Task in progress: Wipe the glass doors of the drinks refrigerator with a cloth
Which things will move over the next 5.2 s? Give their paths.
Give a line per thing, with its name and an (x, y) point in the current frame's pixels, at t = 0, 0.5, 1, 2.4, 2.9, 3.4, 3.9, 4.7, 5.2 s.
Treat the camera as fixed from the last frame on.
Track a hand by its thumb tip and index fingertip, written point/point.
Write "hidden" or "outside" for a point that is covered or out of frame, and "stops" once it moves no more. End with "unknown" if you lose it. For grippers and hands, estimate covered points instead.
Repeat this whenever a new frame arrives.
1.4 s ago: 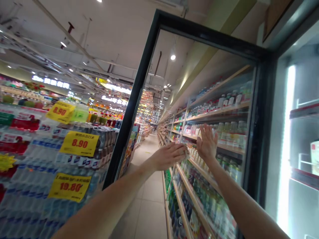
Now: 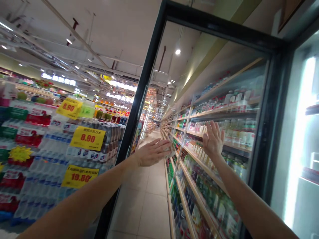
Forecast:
small pale cleaning cloth: (169, 148) (161, 128) (178, 140) (189, 121) (194, 150) (192, 135) (189, 129) (180, 134) (169, 122)
left hand: (160, 154)/(171, 149) (160, 145)/(167, 137) (169, 147)/(177, 141) (188, 136)/(193, 127) (190, 155)/(197, 150) (188, 147)/(195, 141) (185, 141)/(192, 133) (173, 140)/(181, 133) (165, 135)/(172, 126)

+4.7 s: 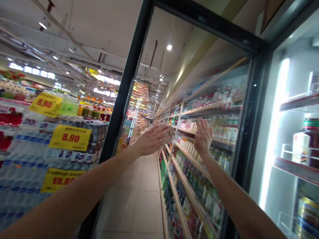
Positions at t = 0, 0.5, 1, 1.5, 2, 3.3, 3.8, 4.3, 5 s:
small pale cleaning cloth: (169, 132) (158, 119) (145, 112) (158, 145) (168, 133) (191, 123) (219, 124) (216, 135) (218, 147)
left hand: (162, 138)/(170, 130) (154, 133)/(161, 124) (147, 127)/(150, 116) (149, 150)/(158, 142) (163, 147)/(171, 136) (166, 134)/(168, 120) unknown
right hand: (198, 131)/(195, 122) (198, 132)/(196, 122) (198, 132)/(196, 122) (198, 132)/(196, 122) (198, 132)/(196, 123) (188, 131)/(187, 121) (214, 128)/(216, 120) (217, 138)/(219, 128) (216, 150)/(217, 139)

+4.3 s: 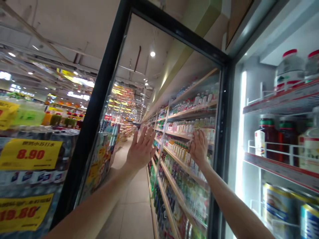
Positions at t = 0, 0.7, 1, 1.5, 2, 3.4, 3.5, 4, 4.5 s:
small pale cleaning cloth: (197, 136) (199, 147) (197, 149) (202, 151) (179, 141) (192, 152) (197, 155) (169, 149) (188, 131)
left hand: (154, 144)/(156, 129) (158, 148)/(160, 133) (158, 149)/(160, 134) (159, 149)/(159, 134) (150, 160)/(150, 145) (141, 158)/(141, 143) stops
right hand: (198, 139)/(199, 130) (198, 150)/(198, 140) (195, 154)/(197, 144) (193, 154)/(195, 144) (174, 151)/(176, 140) (185, 158)/(186, 148) (189, 160)/(191, 150) (173, 156)/(170, 146) (178, 137)/(179, 127)

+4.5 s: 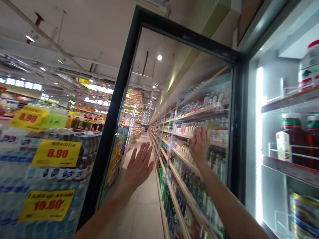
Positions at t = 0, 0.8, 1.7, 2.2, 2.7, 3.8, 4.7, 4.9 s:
small pale cleaning cloth: (199, 134) (187, 130) (211, 136) (205, 130) (166, 127) (208, 162) (170, 170) (181, 149)
left hand: (153, 161)/(152, 147) (152, 161)/(152, 147) (153, 161)/(153, 147) (152, 161)/(152, 147) (140, 151)/(138, 137) (164, 177)/(164, 161) (149, 183)/(154, 169) (134, 184)/(135, 168)
right hand: (188, 140)/(189, 130) (181, 134)/(182, 125) (204, 137)/(205, 129) (195, 133)/(196, 124) (163, 136)/(160, 125) (201, 165)/(202, 154) (174, 173)/(172, 161) (169, 161)/(170, 149)

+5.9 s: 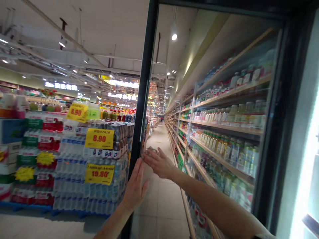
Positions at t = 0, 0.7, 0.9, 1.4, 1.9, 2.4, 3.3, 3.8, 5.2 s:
small pale cleaning cloth: (149, 154) (180, 153) (194, 138) (196, 159) (200, 140) (212, 154) (241, 153) (232, 133) (213, 101)
left hand: (146, 177)/(144, 163) (159, 165)/(158, 151) (164, 157)/(164, 144) stops
right hand: (152, 159)/(143, 152) (180, 157)/(175, 148) (188, 155)/(185, 145) (193, 160)/(190, 151) (193, 154)/(190, 144) (212, 157)/(212, 146) (233, 155)/(236, 146) (226, 137)/(227, 128) (201, 108)/(200, 99)

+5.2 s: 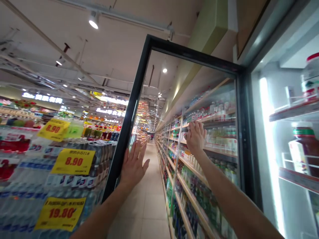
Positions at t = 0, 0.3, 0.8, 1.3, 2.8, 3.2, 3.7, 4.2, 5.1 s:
small pale cleaning cloth: (194, 128) (172, 119) (153, 121) (191, 121) (196, 151) (203, 162) (214, 161) (186, 162) (166, 179)
left hand: (147, 159)/(146, 144) (146, 159)/(146, 145) (145, 160)/(145, 146) (145, 160)/(145, 147) (158, 165)/(157, 150) (163, 168)/(163, 153) unknown
right hand: (184, 134)/(183, 125) (165, 128)/(162, 118) (157, 127)/(151, 118) (184, 128)/(182, 120) (197, 157)/(194, 147) (205, 166)/(204, 155) (204, 167)/(204, 155) (187, 168)/(185, 155) (163, 189)/(156, 179)

